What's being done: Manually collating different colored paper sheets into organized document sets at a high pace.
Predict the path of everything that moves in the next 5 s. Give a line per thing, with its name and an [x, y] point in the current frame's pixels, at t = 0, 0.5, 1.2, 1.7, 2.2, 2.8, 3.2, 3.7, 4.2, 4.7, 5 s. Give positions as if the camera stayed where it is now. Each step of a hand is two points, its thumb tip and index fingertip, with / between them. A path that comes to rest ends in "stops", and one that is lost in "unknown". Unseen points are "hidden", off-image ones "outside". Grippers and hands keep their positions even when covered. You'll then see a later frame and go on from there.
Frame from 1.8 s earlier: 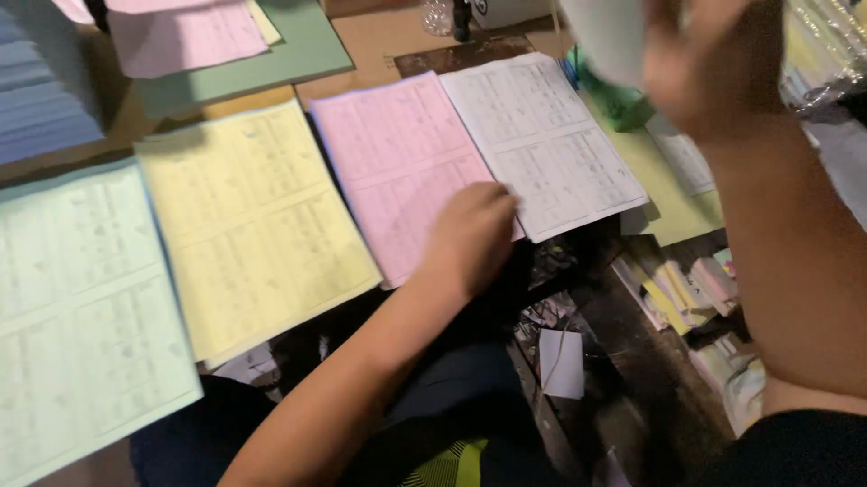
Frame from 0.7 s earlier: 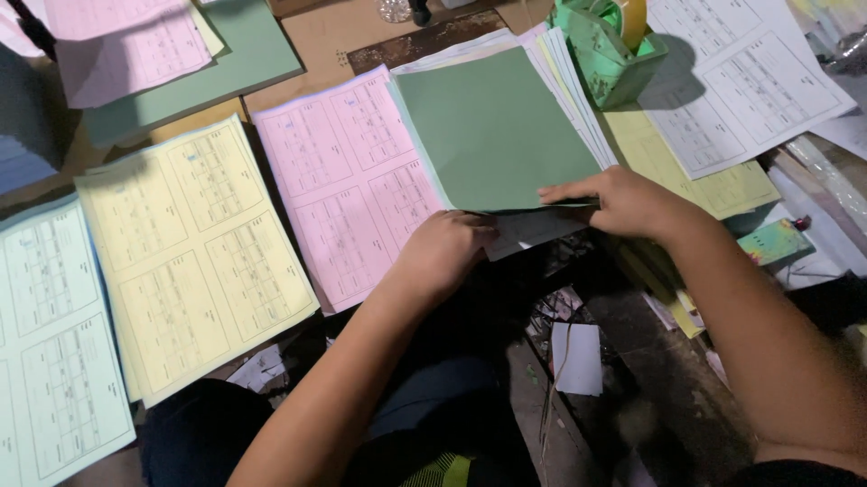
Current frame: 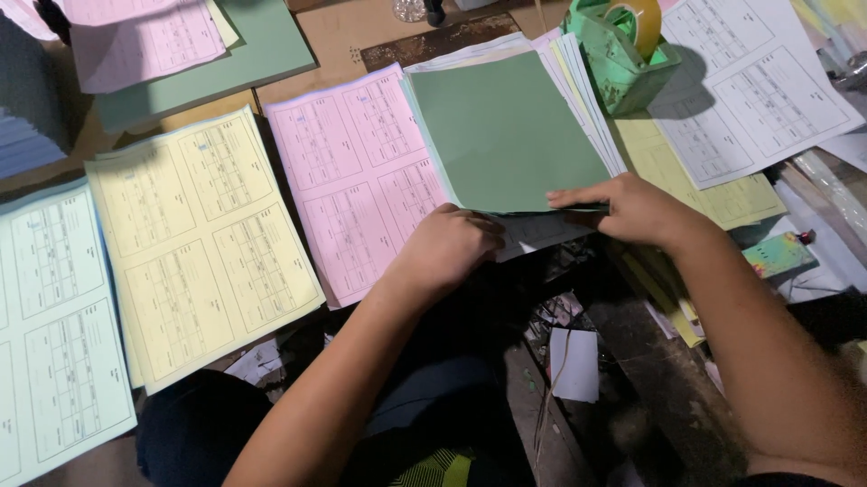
bundle of collated sheets with green cover: [509, 130] [510, 131] [511, 133] [520, 103] [370, 167] [279, 115] [142, 263] outside outside outside outside
left hand: [496, 255]/[494, 251] [497, 254]/[495, 254] [513, 221]/[509, 229] [390, 279]/[364, 262] [359, 284]/[359, 289] [215, 365]/[191, 350] [185, 359]/[179, 366] outside outside outside outside
right hand: [594, 227]/[549, 209] [608, 228]/[550, 209] [585, 225]/[548, 203] [578, 148]/[584, 133] [447, 249]/[410, 226] [342, 161]/[362, 155] [209, 354]/[200, 317] [42, 264]/[56, 266] [25, 472]/[18, 428] outside outside

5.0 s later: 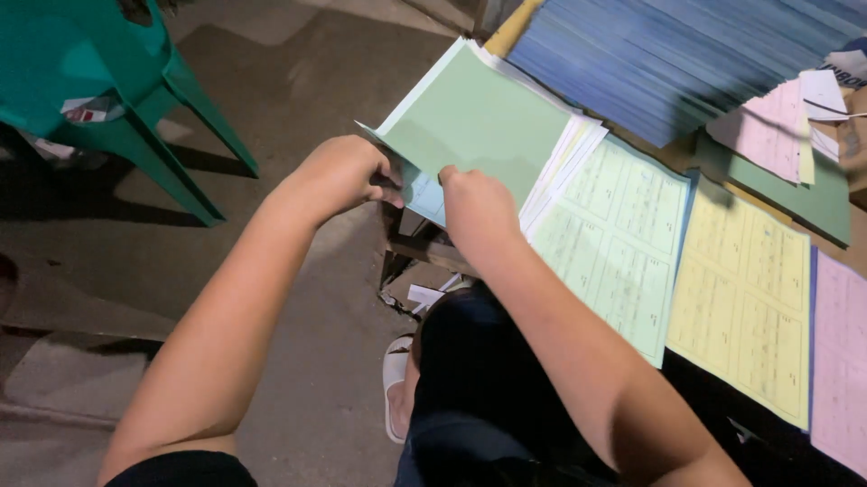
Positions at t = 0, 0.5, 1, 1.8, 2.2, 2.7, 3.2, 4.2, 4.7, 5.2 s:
bundle of collated sheets with green cover: [481, 129] [487, 125] [487, 129] [688, 102] outside outside outside outside outside outside
left hand: [386, 204]/[388, 188] [393, 198]/[387, 183] [376, 176]/[373, 190] [569, 259]/[585, 246] outside outside outside outside outside [815, 458]/[809, 436]
right hand: [467, 204]/[455, 191] [462, 199]/[465, 194] [461, 196]/[464, 191] [761, 139]/[745, 132] outside outside outside outside outside outside

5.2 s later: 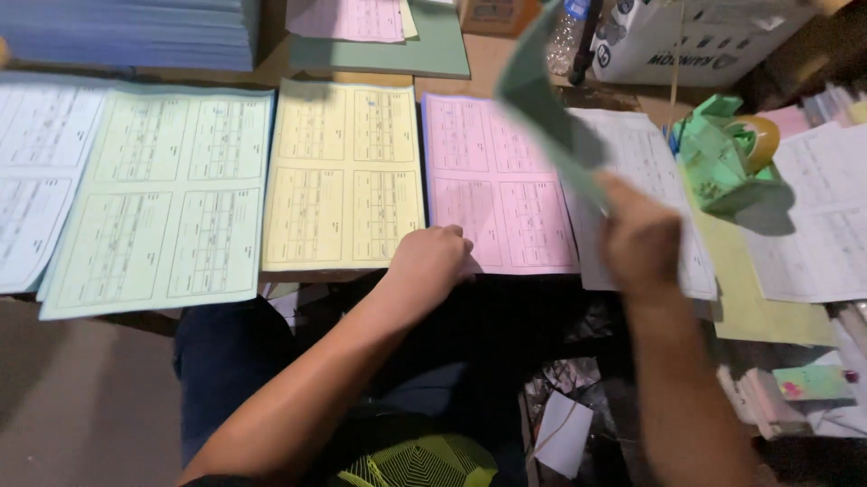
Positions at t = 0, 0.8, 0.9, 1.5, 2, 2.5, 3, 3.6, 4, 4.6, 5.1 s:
bundle of collated sheets with green cover: [545, 101] [490, 173] [486, 173] [498, 130] [331, 163] [294, 114] [112, 195] [79, 207] [167, 135] outside outside
left hand: [467, 279]/[456, 263] [455, 263]/[448, 265] [458, 258]/[453, 261] [333, 264]/[306, 255] [299, 252]/[291, 265] [156, 311]/[131, 288] [101, 294]/[80, 308] [61, 288]/[54, 315] outside outside outside
right hand: [618, 208]/[596, 182] [526, 263]/[505, 246] [522, 264]/[506, 246] [542, 195]/[557, 180] [366, 260]/[355, 234] [322, 166]/[343, 168] [165, 286]/[151, 264] [133, 308]/[137, 284] [197, 158]/[204, 148] [19, 248]/[11, 244] outside

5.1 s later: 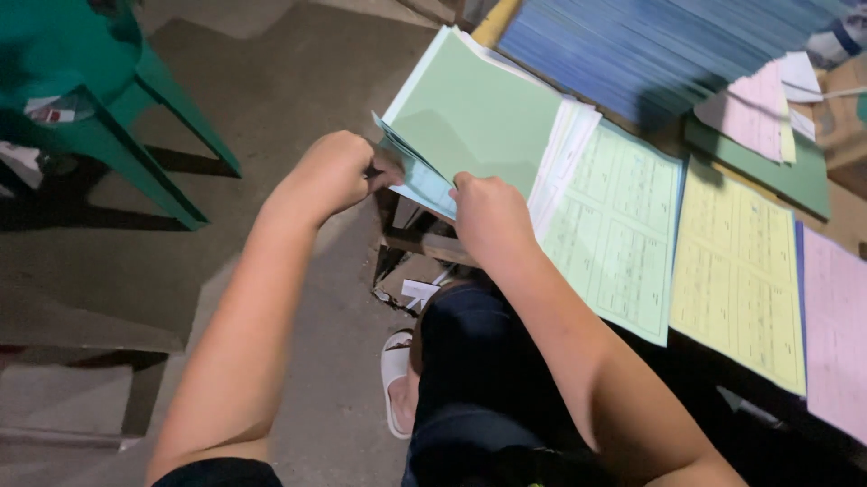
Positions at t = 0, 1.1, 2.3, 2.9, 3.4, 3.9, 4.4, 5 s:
bundle of collated sheets with green cover: [485, 124] outside outside outside outside outside [799, 235] [750, 253]
left hand: [402, 184]/[387, 182] outside outside outside [831, 419]/[814, 408] outside [701, 348]/[689, 324] [691, 319]/[688, 331]
right hand: [459, 200]/[468, 203] outside outside outside outside outside [800, 338]/[787, 300] [750, 361]/[739, 321]

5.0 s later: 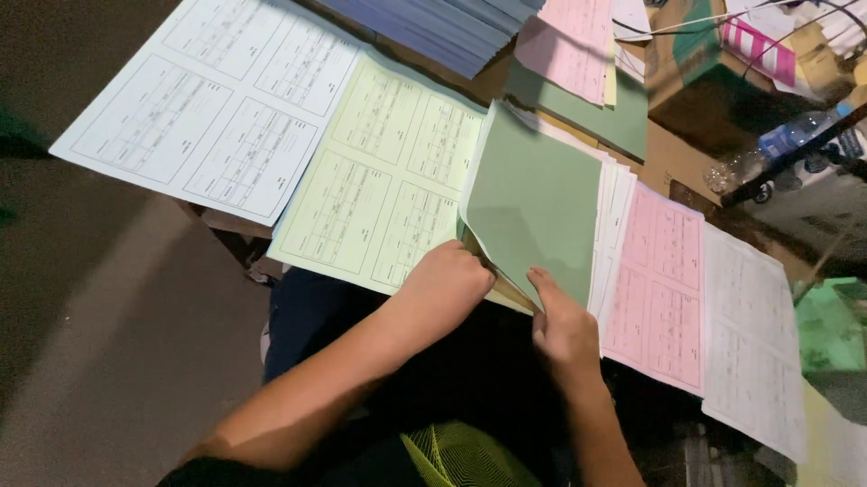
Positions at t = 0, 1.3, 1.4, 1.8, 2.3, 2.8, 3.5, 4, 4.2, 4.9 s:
bundle of collated sheets with green cover: [539, 206] [389, 172] [387, 170] [450, 106] [227, 69] [280, 11] outside [769, 331] [778, 340] [772, 326]
left hand: [477, 280]/[471, 293] [327, 263]/[314, 265] [327, 256]/[313, 265] [172, 183]/[164, 159] [122, 174]/[124, 177] [284, 210]/[273, 155] [733, 406]/[732, 396] [743, 407]/[740, 403] [744, 411]/[738, 406] [625, 356]/[612, 337]
right hand: [543, 311]/[531, 274] [391, 274]/[382, 243] [365, 278]/[376, 246] [484, 126]/[504, 152] [255, 181]/[224, 167] [361, 103]/[358, 89] outside [783, 440]/[758, 396] [781, 439]/[761, 400] [781, 405]/[787, 401]

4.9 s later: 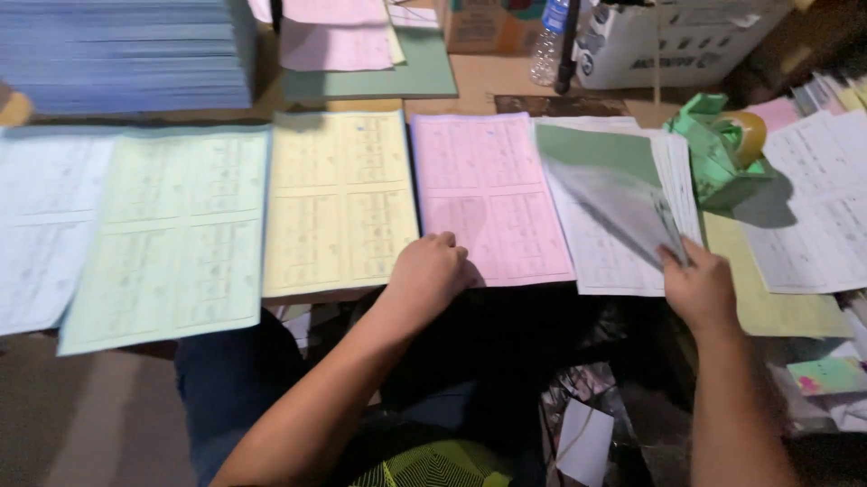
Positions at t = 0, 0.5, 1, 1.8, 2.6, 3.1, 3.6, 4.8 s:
bundle of collated sheets with green cover: [616, 183] [495, 190] [492, 195] [498, 198] [330, 165] [318, 188] [314, 189] [111, 247]
left hand: [474, 282]/[455, 270] [453, 286]/[447, 285] [459, 282]/[454, 286] [458, 266]/[453, 276] [289, 284]/[287, 279] [297, 291]/[287, 281] [281, 289]/[278, 291] [75, 333]/[77, 350]
right hand: [659, 252]/[666, 246] [534, 270]/[509, 246] [547, 279]/[507, 252] [504, 279]/[505, 250] [378, 236]/[366, 231] [367, 271]/[351, 256] [353, 274]/[347, 257] [158, 329]/[179, 308]

